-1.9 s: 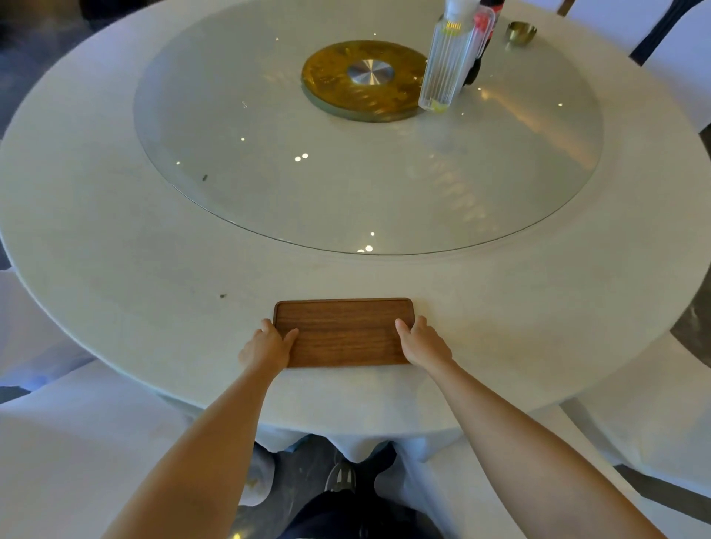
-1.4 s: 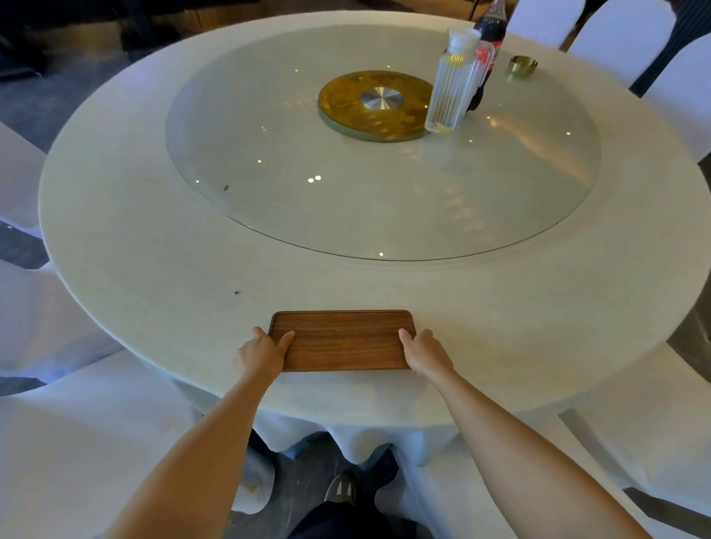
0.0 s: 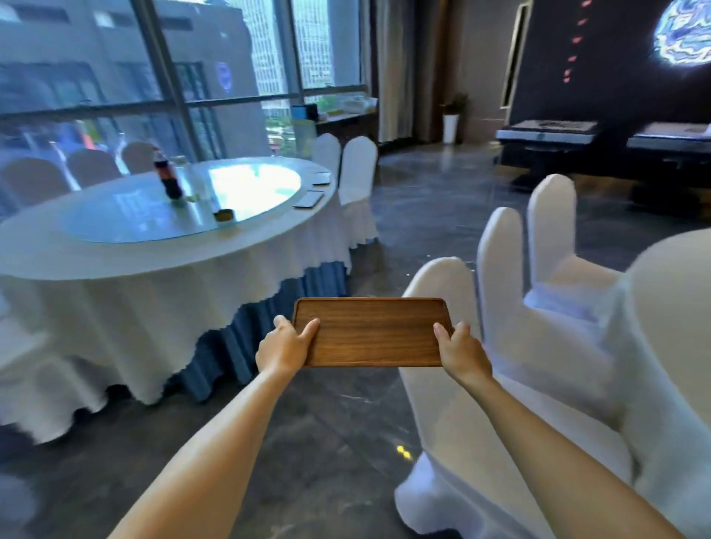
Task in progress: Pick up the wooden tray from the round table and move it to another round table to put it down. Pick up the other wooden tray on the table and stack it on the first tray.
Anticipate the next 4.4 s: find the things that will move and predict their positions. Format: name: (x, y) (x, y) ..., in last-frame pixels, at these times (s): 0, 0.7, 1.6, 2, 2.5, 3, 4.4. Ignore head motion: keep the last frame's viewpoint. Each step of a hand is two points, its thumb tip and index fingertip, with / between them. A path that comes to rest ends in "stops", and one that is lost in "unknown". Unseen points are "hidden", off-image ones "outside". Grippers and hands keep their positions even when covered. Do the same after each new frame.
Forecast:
rectangular wooden tray: (372, 331) (276, 234) (322, 183) (328, 180) (318, 182) (311, 195) (314, 196)
left hand: (313, 314)/(285, 325) (241, 230)/(226, 242) (303, 184)/(296, 191) (310, 183)/(302, 191) (304, 189)/(300, 198) (298, 204)/(301, 210) (302, 180)/(301, 185)
right hand: (439, 321)/(450, 332) (311, 221)/(322, 229) (343, 174)/(350, 180) (345, 169)/(350, 174) (328, 170)/(330, 175) (316, 184)/(320, 188) (315, 175)/(316, 177)

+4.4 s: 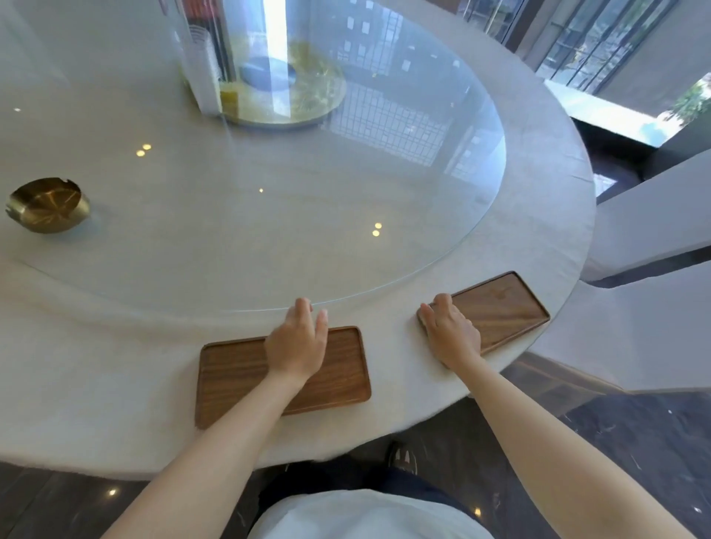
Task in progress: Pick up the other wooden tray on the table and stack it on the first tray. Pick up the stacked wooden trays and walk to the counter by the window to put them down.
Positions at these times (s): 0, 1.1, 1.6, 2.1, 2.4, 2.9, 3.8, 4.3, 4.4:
wooden tray with diagonal grain: (489, 315) (469, 314) (414, 291) (291, 345) (287, 366) (286, 369) (285, 369) (310, 355) (336, 345)
left hand: (319, 306)/(304, 309) (436, 317)/(410, 333) (361, 290)/(335, 306) (199, 342)/(188, 358) (197, 362)/(189, 382) (196, 367)/(191, 388) (238, 373)/(199, 383) (267, 352)/(229, 365) (296, 338)/(258, 344)
right hand: (430, 306)/(436, 306) (537, 291)/(537, 306) (490, 272)/(492, 292) (372, 325)/(379, 350) (361, 345)/(370, 360) (360, 351)/(366, 363) (346, 350)/(362, 359) (367, 350)/(384, 360) (394, 348)/(410, 358)

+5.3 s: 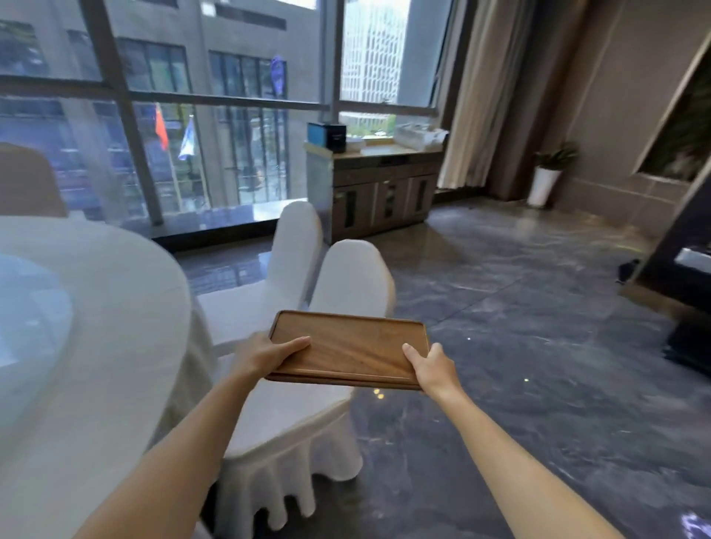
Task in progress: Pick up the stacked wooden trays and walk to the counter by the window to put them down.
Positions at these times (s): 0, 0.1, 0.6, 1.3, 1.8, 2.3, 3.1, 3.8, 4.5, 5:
wooden tray with diagonal grain: (349, 348) (386, 326) (448, 257) (452, 207) (443, 180) (426, 160) (405, 146) (387, 139) (373, 143) (369, 145)
left hand: (312, 336)/(288, 358) (349, 313)/(328, 332) (424, 244)/(407, 253) (437, 199)/(423, 209) (433, 173)/(420, 183) (416, 155)/(407, 162) (398, 142)/(390, 147) (382, 136)/(375, 143) (369, 140)/(364, 145) (364, 143)/(359, 147)
right hand: (405, 341)/(419, 357) (437, 322)/(452, 337) (485, 259)/(492, 272) (475, 206)/(479, 215) (460, 178)/(463, 185) (440, 157)/(443, 162) (415, 143)/(417, 147) (395, 136)/(397, 140) (379, 141)/(380, 145) (375, 144)/(376, 148)

